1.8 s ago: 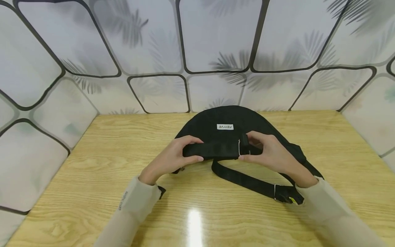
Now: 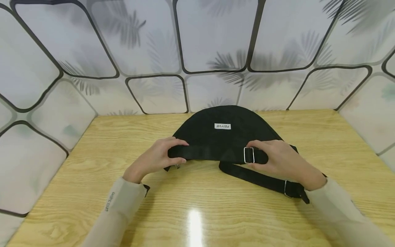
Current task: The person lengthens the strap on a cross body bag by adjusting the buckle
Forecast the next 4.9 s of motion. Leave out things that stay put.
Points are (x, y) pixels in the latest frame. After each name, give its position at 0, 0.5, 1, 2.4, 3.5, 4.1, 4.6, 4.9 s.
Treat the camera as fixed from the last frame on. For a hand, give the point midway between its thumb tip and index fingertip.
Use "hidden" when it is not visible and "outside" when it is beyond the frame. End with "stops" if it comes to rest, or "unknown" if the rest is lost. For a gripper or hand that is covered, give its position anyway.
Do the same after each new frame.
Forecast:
left hand: (187, 154) (197, 152) (227, 150) (236, 151) (237, 153) (238, 155) (240, 157) (236, 151)

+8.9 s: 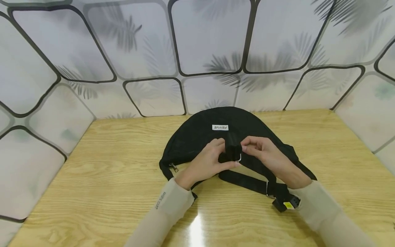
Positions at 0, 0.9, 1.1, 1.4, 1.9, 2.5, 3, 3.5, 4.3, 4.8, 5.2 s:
left hand: (237, 160) (235, 149) (235, 149) (234, 153) (231, 155) (218, 157) (212, 161) (206, 164) (206, 177) (225, 171) (231, 176)
right hand: (240, 149) (230, 152) (231, 153) (233, 152) (241, 153) (249, 153) (250, 157) (256, 161) (265, 174) (290, 181) (293, 185)

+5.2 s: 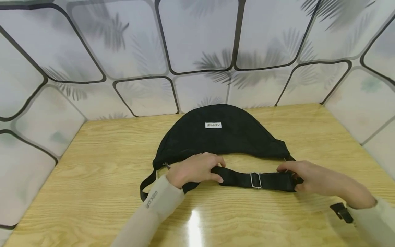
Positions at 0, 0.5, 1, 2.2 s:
left hand: (224, 173) (208, 186) (178, 198) (146, 181)
right hand: (285, 180) (285, 175) (304, 170) (301, 167)

